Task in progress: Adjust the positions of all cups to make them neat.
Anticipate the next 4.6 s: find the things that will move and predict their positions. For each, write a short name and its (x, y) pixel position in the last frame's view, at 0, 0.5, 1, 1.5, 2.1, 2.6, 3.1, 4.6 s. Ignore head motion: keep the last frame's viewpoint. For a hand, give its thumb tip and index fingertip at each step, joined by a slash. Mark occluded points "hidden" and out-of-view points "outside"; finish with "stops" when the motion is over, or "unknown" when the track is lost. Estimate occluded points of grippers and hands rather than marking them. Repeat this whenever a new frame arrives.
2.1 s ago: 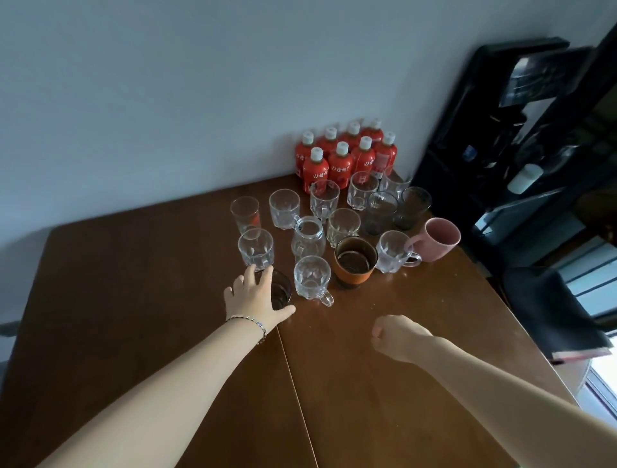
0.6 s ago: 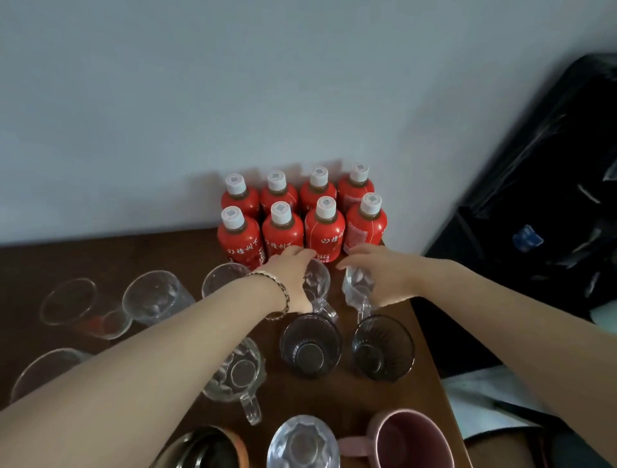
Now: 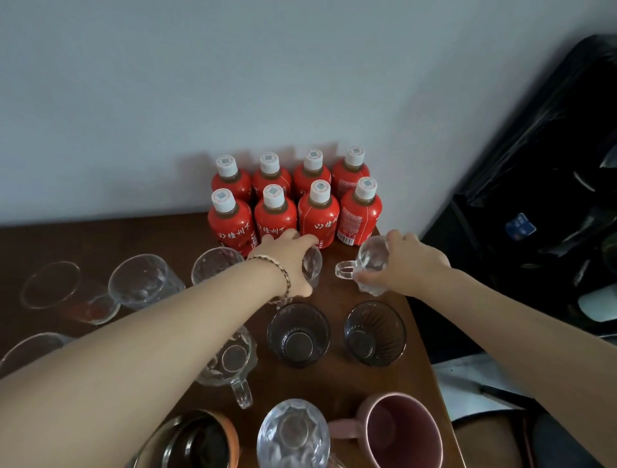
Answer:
clear tumbler with red print: (69, 292) (69, 292) (69, 292) (69, 292) (69, 292) (69, 292) (69, 292) (36, 302)
clear glass mug: (145, 283) (145, 283) (145, 283) (168, 282) (163, 277) (162, 291) (157, 292) (132, 299)
clear glass mug: (216, 265) (216, 265) (216, 265) (216, 265) (212, 286) (215, 288) (214, 286) (220, 286)
clear glass mug: (308, 264) (305, 267) (307, 270) (290, 273) (313, 261) stops
left hand: (309, 289)/(318, 238) (309, 290)/(315, 233) (309, 293)/(318, 237) (190, 290)/(173, 247) (175, 290)/(135, 249) (142, 315)/(171, 254) (152, 319)/(173, 261) (30, 332)/(43, 275)
right hand: (350, 269)/(379, 246) (347, 284)/(361, 237) (347, 281)/(364, 235) (269, 275)/(249, 233) (203, 314)/(201, 250) (199, 319)/(213, 252) (197, 311)/(211, 245) (146, 335)/(152, 321)

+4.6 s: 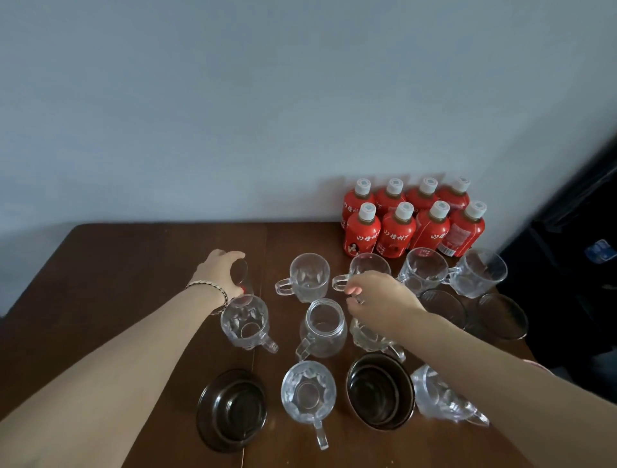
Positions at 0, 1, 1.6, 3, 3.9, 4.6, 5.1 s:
clear tumbler with red print: (237, 274) (262, 274) (251, 275) stops
jar-shaped glass mug: (323, 328) (323, 328) (323, 328) (321, 332) (303, 328) (303, 332) (299, 334)
left hand: (242, 293)/(243, 255) (272, 293)/(272, 247) (319, 294)/(315, 246) (265, 336)/(236, 299) (237, 354)/(250, 295) (240, 349)/(251, 290) (236, 357)/(250, 296)
right hand: (349, 295)/(342, 289) (404, 277)/(396, 271) (417, 271)/(416, 242) (320, 344)/(308, 298) (291, 334)/(303, 293) (292, 340)/(307, 300) (285, 342)/(305, 296)

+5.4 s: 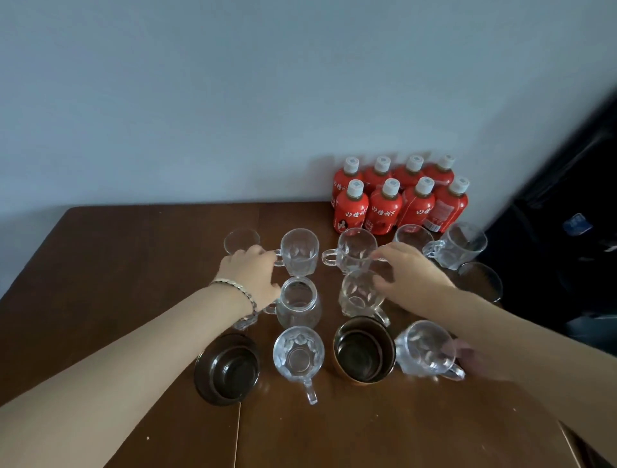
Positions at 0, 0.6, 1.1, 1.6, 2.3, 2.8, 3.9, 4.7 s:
yellowish glass mug: (362, 293) (376, 289) (382, 295) (382, 295) (376, 300) stops
smoky ribbed tumbler: (420, 284) (420, 285) (419, 285) (419, 291) (431, 293) (440, 291) (433, 292) (433, 292)
smoky ribbed tumbler: (478, 283) (478, 283) (478, 283) (478, 283) (471, 287) (487, 294) (484, 288) (484, 288)
clear faceted glass mug: (425, 349) (425, 349) (425, 349) (425, 349) (425, 349) (425, 349) (455, 354) (472, 365)
pink mug: (477, 361) (477, 361) (477, 361) (477, 361) (477, 361) (477, 361) (503, 351) (527, 365)
left hand: (277, 281)/(276, 255) (385, 303)/(348, 260) (366, 308)/(390, 270) (383, 317)/(376, 266) (427, 293)/(409, 249) (447, 314)/(432, 266) (461, 375)/(444, 309) (477, 384)/(454, 318)
right hand: (372, 276)/(368, 255) (414, 301)/(419, 251) (409, 300)/(418, 256) (407, 305)/(422, 264) (484, 296)/(481, 245) (485, 309)/(495, 266) (486, 368)/(491, 310) (514, 382)/(511, 323)

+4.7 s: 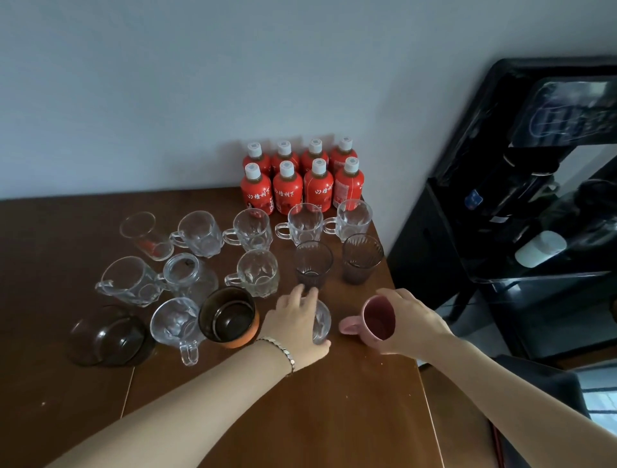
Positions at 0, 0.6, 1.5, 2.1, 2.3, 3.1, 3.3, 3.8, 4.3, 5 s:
dark brown glass cup: (110, 337) (110, 337) (110, 337) (110, 337) (110, 337) (110, 337) (110, 337) (110, 337) (127, 329) (117, 339)
clear faceted glass mug: (177, 323) (177, 323) (177, 323) (185, 331) (174, 324) (185, 335) (181, 335) (184, 333) (165, 340) (164, 338)
dark cup with orange sleeve: (229, 317) (229, 317) (229, 317) (229, 317) (223, 314) (240, 323) (241, 323) (241, 322) (258, 322) (258, 322)
clear faceted glass mug: (318, 321) (324, 315) (318, 318) (295, 319) stops
pink mug: (376, 320) (371, 306) (366, 307) (375, 309) stops
left hand: (326, 338)/(318, 283) (320, 335)/(327, 282) (311, 339)/(322, 285) (202, 341)/(195, 292) (191, 342)/(171, 292) (184, 354)/(196, 300) (169, 349)/(203, 302) (188, 353)/(189, 298) (136, 346)/(120, 289) (109, 365)/(112, 300)
right hand: (360, 335)/(372, 286) (363, 325)/(370, 273) (356, 327)/(367, 275) (250, 335)/(262, 282) (198, 342)/(247, 280) (217, 351)/(257, 292) (220, 354)/(256, 291) (213, 350)/(249, 287) (160, 366)/(174, 296) (157, 351)/(179, 314)

